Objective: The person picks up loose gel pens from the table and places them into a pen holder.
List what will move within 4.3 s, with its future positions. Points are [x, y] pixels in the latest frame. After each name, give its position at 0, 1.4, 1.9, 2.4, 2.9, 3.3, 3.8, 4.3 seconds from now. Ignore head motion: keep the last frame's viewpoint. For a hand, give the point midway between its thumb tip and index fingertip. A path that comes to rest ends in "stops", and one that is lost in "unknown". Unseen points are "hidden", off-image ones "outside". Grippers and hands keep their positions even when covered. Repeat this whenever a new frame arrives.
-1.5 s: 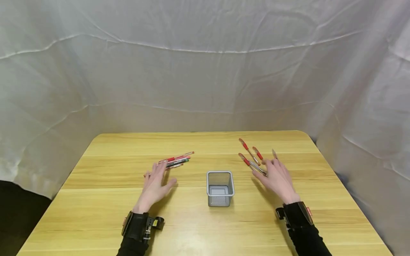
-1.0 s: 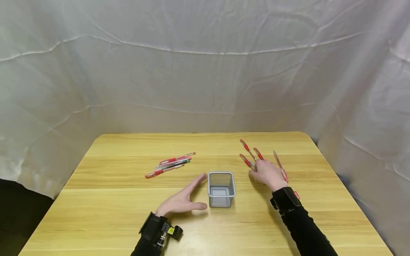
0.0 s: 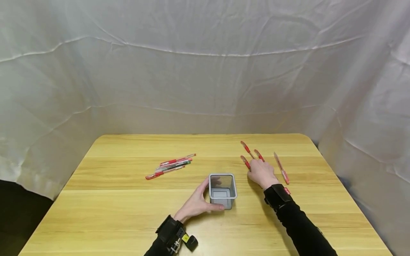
red-capped gel pen: [249, 167] [254, 160] [245, 165] [234, 174] [227, 184] stops
right hand: [254, 171] [254, 164] [244, 167] [235, 176] [241, 171] [246, 168] [255, 168] [262, 170]

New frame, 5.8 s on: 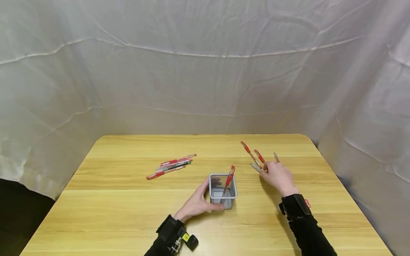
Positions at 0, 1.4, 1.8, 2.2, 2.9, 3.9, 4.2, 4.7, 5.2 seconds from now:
gray gel pen: [262, 174] [263, 174] [262, 172] [259, 171] [257, 166] [240, 173] [237, 176] [230, 188] [230, 188]
right hand: [263, 172] [264, 174] [261, 172] [259, 170] [258, 164] [244, 171] [240, 176] [238, 179] [246, 176]

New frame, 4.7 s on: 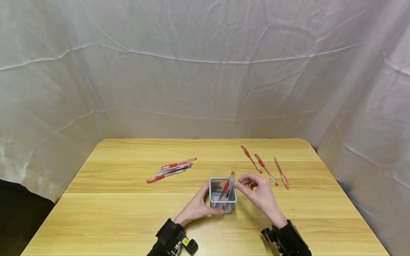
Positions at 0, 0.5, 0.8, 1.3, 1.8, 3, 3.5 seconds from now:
right hand: [238, 183] [246, 180] [247, 178] [247, 172] [250, 167] [252, 159] [253, 159]

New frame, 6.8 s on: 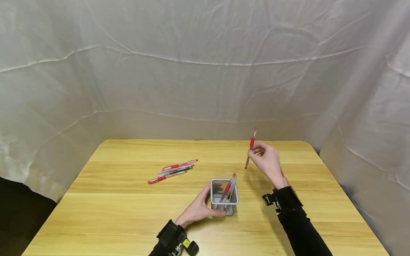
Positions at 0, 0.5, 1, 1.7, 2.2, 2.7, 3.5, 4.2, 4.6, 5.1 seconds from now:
red-capped gel pen: [251, 148] [256, 154] [248, 163] [228, 175] [224, 181] [224, 188] stops
right hand: [251, 151] [257, 159] [247, 169] [228, 180] [225, 182] [234, 179] [254, 171] [271, 170] [277, 170] [279, 169]

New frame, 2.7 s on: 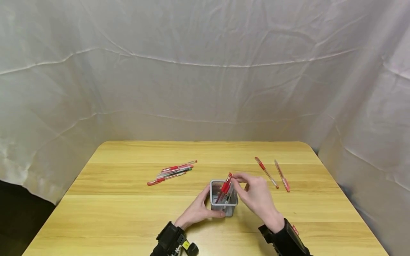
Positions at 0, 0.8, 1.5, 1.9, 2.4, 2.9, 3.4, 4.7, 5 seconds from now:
right hand: [233, 180] [253, 172] [270, 171] [275, 170] [278, 169] [280, 169] [281, 169] [283, 173] [282, 173]

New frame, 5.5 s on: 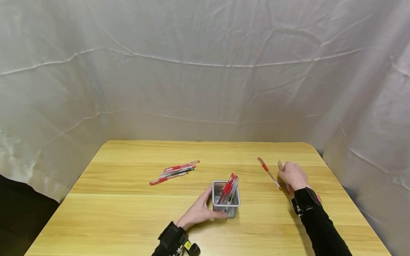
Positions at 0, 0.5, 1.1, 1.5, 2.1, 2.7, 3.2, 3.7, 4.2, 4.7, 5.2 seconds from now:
translucent pink pen: [284, 176] [283, 176] [276, 172] [270, 169] [252, 174] [241, 187] [235, 195] stops
right hand: [285, 173] [283, 169] [278, 165] [273, 165] [256, 174] [244, 186] [241, 190] [252, 184] [257, 181] [263, 172] [266, 171]

